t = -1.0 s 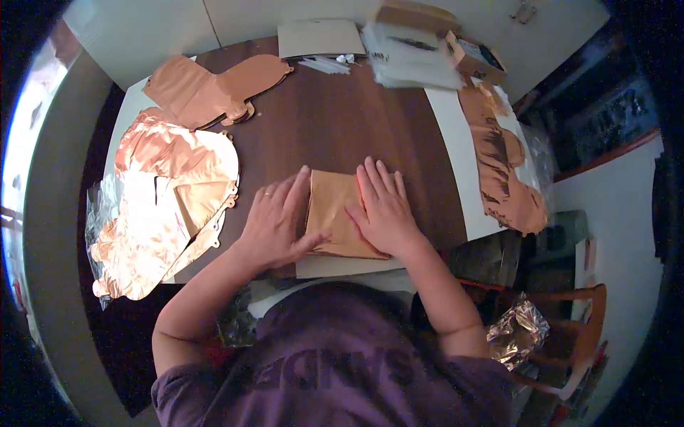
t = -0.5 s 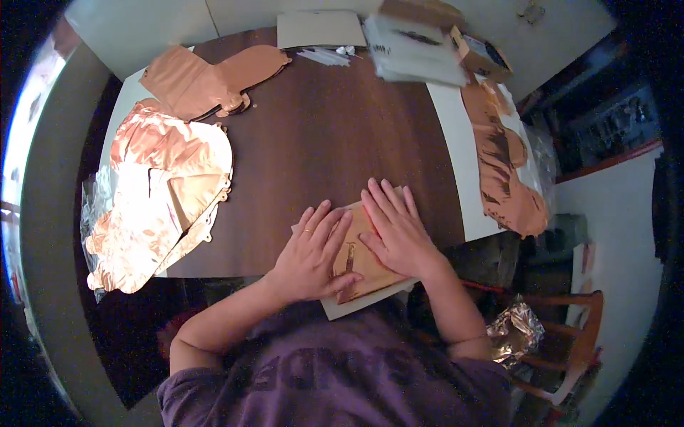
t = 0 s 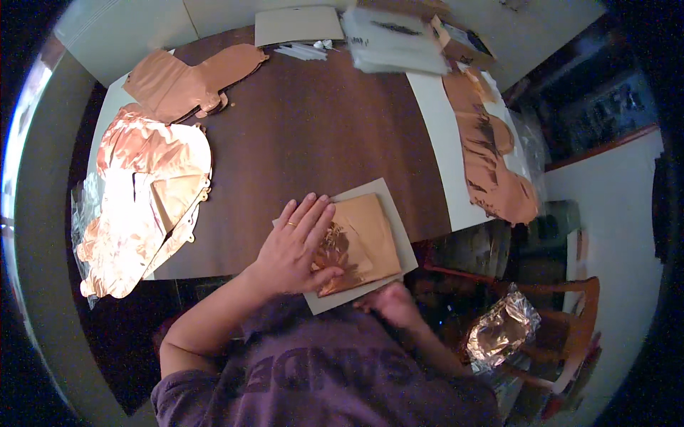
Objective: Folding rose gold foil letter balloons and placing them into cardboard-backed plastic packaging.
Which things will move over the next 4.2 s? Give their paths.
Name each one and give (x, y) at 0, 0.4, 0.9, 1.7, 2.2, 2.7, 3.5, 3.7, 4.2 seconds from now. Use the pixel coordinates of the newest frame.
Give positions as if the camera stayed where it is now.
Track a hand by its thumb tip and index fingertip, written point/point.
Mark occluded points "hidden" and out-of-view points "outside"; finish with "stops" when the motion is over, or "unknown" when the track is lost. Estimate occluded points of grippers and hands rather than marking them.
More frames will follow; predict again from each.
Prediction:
folded rose gold foil balloon with cardboard backing: (348, 246) (343, 239) (348, 238) (388, 231) (430, 217) (384, 256) (353, 270) (354, 267) (360, 273)
clear plastic packaging bag: hidden hidden hidden (393, 42) (388, 40) (343, 158) (322, 159) (319, 162) (314, 164)
left hand: (336, 270)/(327, 207) (337, 272)/(325, 211) (339, 267)/(322, 208) (380, 48)/(375, 42) (377, 28)/(370, 26) (316, 193)/(307, 178) (312, 196)/(309, 189) stops
right hand: (375, 285)/(368, 279) (366, 261)/(348, 258) (364, 261)/(355, 255) (398, 258)/(397, 258) (440, 245)/(440, 234) (407, 268)/(409, 245) (381, 270)/(375, 268) (381, 265)/(375, 266) (387, 274)/(380, 265)

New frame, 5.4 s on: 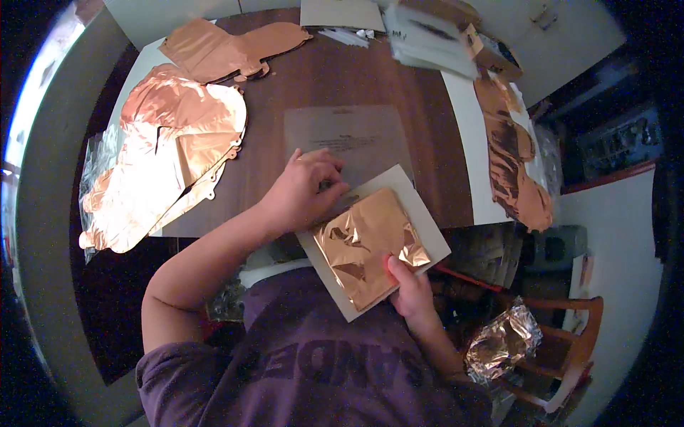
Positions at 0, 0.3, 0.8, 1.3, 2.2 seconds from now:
folded rose gold foil balloon with cardboard backing: (370, 244) (370, 243) (374, 240) (363, 231) (360, 226)
clear plastic packaging bag: (346, 153) (347, 149) (350, 147) (337, 140) (367, 139)
left hand: (343, 191)/(336, 186) (344, 195)/(339, 189) (346, 188)/(338, 183) (346, 196)/(346, 186) (295, 155)/(282, 138)
right hand: (388, 256)/(386, 248) (388, 254)/(379, 255) (388, 258)/(389, 249) (375, 250)/(365, 250) (369, 255)/(361, 248)

